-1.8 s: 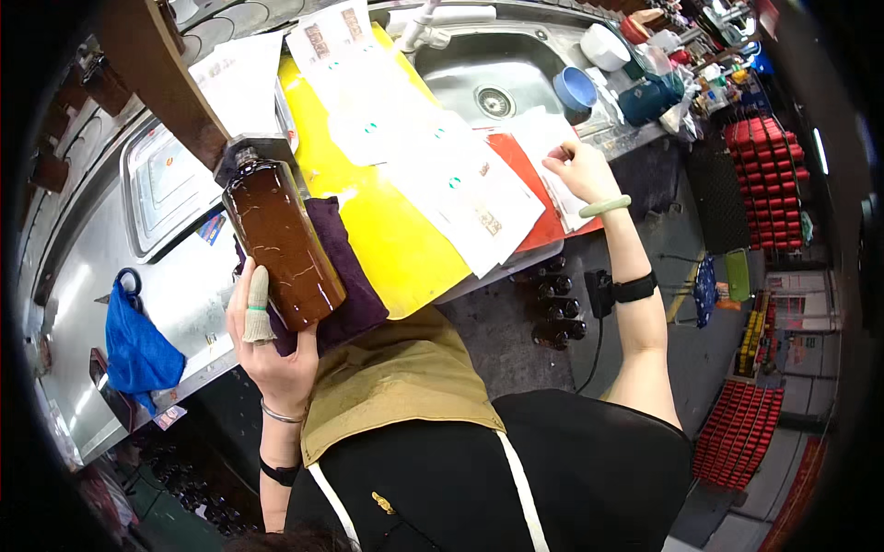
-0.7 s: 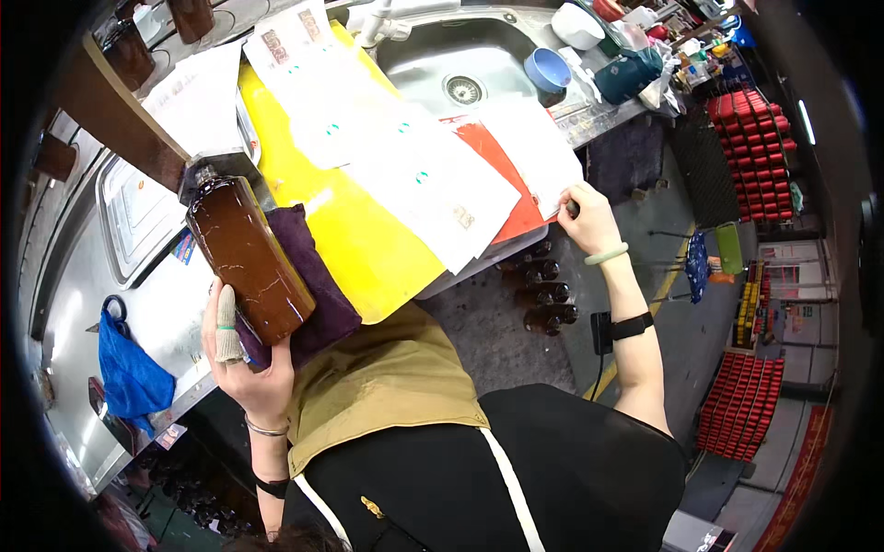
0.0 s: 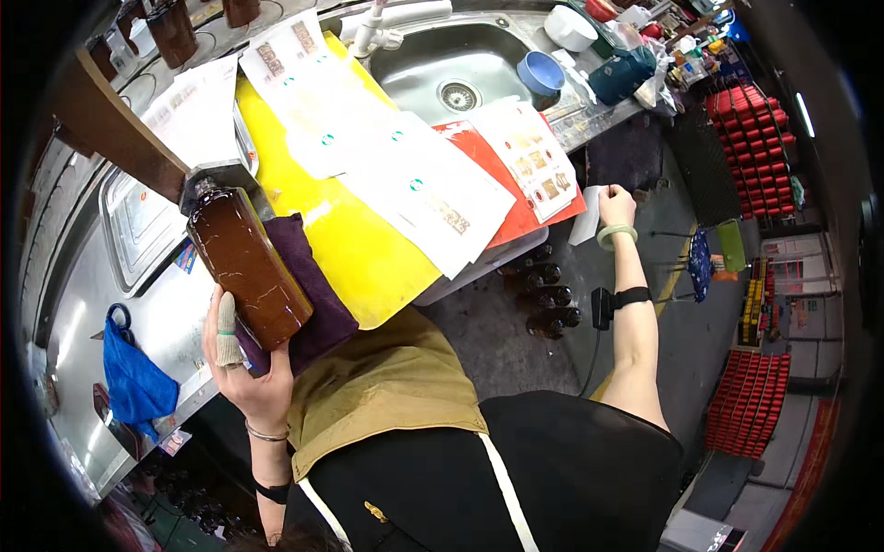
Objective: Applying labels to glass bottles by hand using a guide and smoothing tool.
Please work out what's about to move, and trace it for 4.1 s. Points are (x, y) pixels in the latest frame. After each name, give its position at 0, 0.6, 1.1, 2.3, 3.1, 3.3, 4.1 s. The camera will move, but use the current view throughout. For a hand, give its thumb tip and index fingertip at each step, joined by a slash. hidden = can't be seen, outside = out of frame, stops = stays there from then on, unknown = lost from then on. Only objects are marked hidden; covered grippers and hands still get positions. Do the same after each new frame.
dark green scraper card: hidden hidden hidden (245, 167) (260, 179) (263, 178) (295, 224)
label with large gold characters and red emblem: (518, 142) (503, 117) (424, 87) (253, 233) (267, 249) (266, 249) (278, 253)
left hand: (270, 333)/(227, 295) (267, 343)/(230, 297) (275, 338)/(225, 296) (252, 271)/(212, 244) (258, 275)/(223, 244) (257, 276)/(220, 244) (228, 254)/(215, 230)
right hand: (603, 187)/(607, 187) (511, 109)/(516, 104) (434, 86)/(440, 80) (216, 195)/(212, 181) (215, 210)/(235, 191) (220, 201)/(234, 186) (251, 242)/(260, 188)

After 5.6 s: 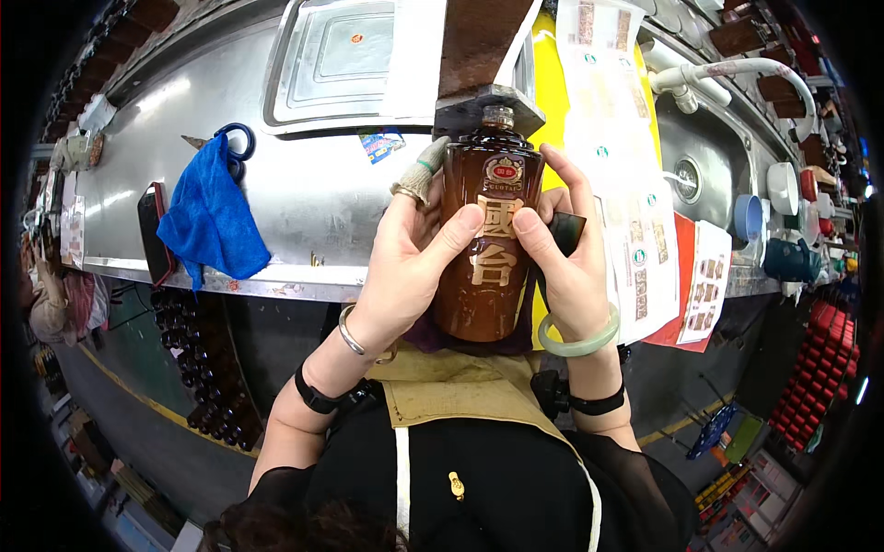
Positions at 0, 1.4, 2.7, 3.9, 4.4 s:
dark green scraper card: (564, 233) (566, 233) (577, 207) (479, 273) (559, 244)
left hand: (477, 211)/(449, 148) (481, 209)/(452, 152) (501, 227)/(450, 151) (419, 225)/(427, 173) (469, 241)/(451, 176)
right hand: (509, 217)/(539, 155) (509, 216)/(539, 155) (575, 190)/(579, 131) (513, 277)/(498, 254) (504, 239)/(531, 180)

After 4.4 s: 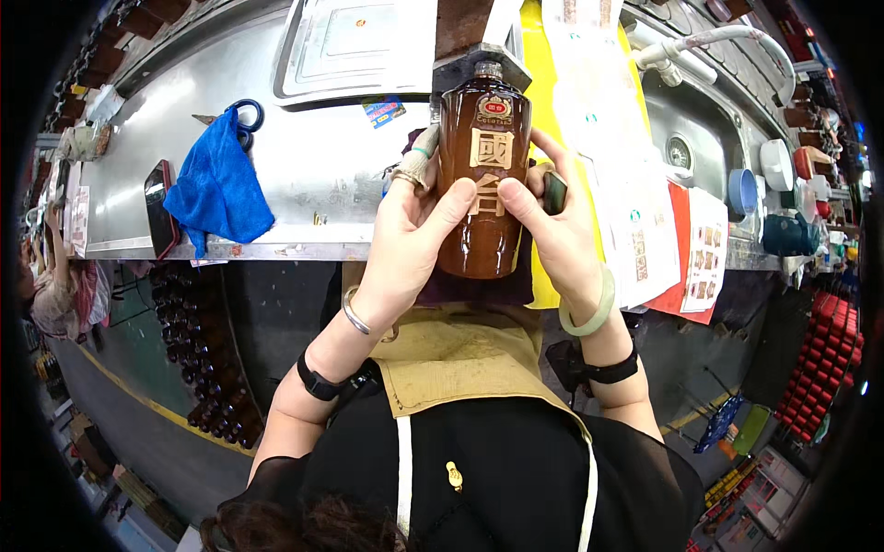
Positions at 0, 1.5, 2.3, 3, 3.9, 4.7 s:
dark green scraper card: (552, 192) (566, 158) (498, 107) (539, 175) (461, 80) (576, 126)
left hand: (465, 183)/(448, 133) (487, 196)/(448, 136) (353, 160)/(399, 129) (510, 286)/(501, 190) (372, 191)/(367, 83) (512, 219)/(494, 104)
right hand: (499, 183)/(523, 137) (563, 159)/(568, 121) (516, 121)/(503, 108) (554, 163)/(564, 142) (476, 139)/(464, 121) (592, 111)/(594, 82)

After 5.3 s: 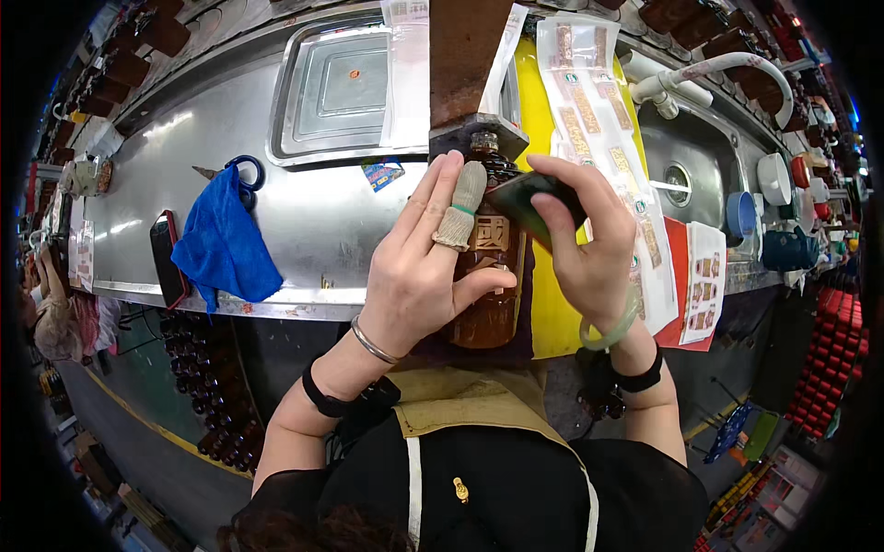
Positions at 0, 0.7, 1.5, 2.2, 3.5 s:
dark green scraper card: (528, 203) (498, 95) (532, 160) (457, 299) hidden
left hand: (515, 280)/(466, 179) (435, 308)/(411, 173) (520, 277)/(465, 185) (379, 336)/(392, 202) (405, 357)/(423, 252)
right hand: (542, 192)/(536, 158) (517, 103)/(507, 80) (545, 145)/(543, 115) (492, 319)/(452, 312) (647, 195)/(656, 200)

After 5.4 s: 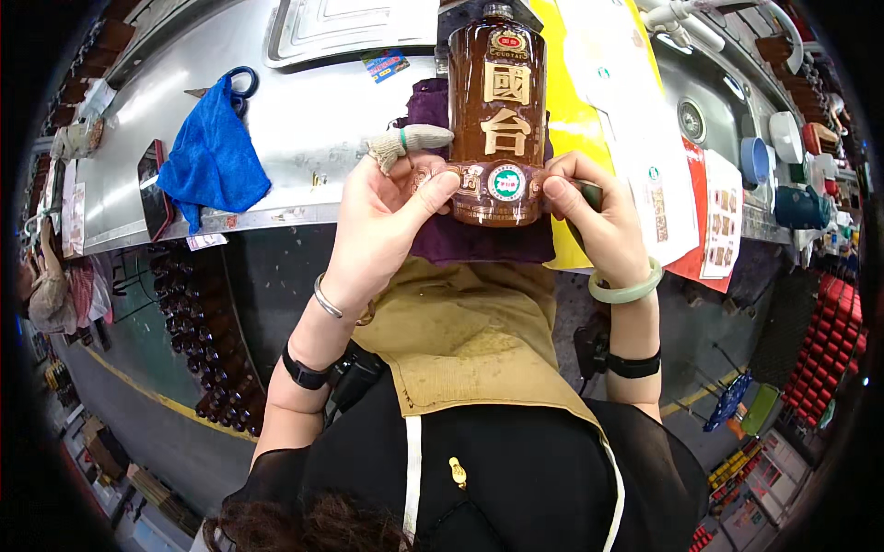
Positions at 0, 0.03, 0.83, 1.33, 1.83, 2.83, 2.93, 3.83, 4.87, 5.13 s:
dark green scraper card: (587, 201) (586, 201) (582, 199) (581, 197) (582, 198) (584, 197) (584, 196) (572, 193) (564, 205) (578, 186)
label with large gold characters and red emblem: (507, 87) (507, 87) (507, 87) (507, 87) (507, 87) (507, 87) (507, 87) (507, 87) (475, 82) (469, 82)
gold band label with round green seal: (506, 182) (505, 182) (503, 181) (502, 180) (501, 180) (504, 181) (504, 181) (504, 182) (473, 179) (499, 180)
left hand: (451, 178)/(441, 136) (450, 177)/(441, 136) (452, 177)/(439, 136) (449, 176)/(441, 138) (453, 177)/(440, 136) (454, 178)/(441, 137) (456, 179)/(442, 136) (454, 179)/(433, 137) (478, 225)/(452, 148) (486, 207)/(486, 148)
right hand: (542, 183)/(543, 190) (542, 183)/(543, 190) (539, 179)/(540, 189) (537, 180)/(537, 187) (538, 179)/(538, 187) (538, 181)/(539, 185) (536, 182)/(540, 185) (580, 181)/(580, 154) (500, 220)/(545, 125) (521, 184)/(547, 128)

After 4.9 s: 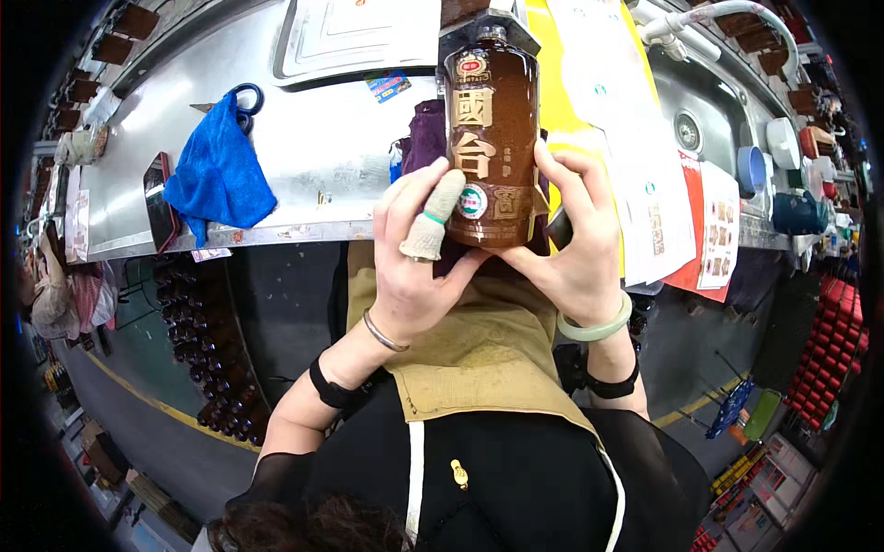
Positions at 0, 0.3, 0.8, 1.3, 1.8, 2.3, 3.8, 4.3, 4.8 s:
dark green scraper card: (559, 225) (573, 207) (561, 215) (567, 212) (574, 197) (552, 216) (549, 236) (570, 222) (539, 234)
gold band label with round green seal: (472, 201) (497, 202) (486, 204) (489, 206) (469, 206) (474, 203) (494, 201) (509, 203) (503, 204)
left hand: (478, 244)/(451, 173) (485, 227)/(484, 172) (470, 230)/(465, 186) (465, 231)/(463, 188) (496, 253)/(506, 194) (459, 217)/(427, 147) (462, 230)/(461, 163) (490, 222)/(439, 123) (487, 193)/(444, 118)
right hand: (498, 240)/(540, 148) (518, 206)/(543, 150) (496, 209)/(528, 155) (517, 197)/(526, 155) (588, 194)/(595, 155) (556, 200)/(562, 176) (553, 214)/(555, 193) (582, 201)/(583, 175) (540, 210)/(545, 189)

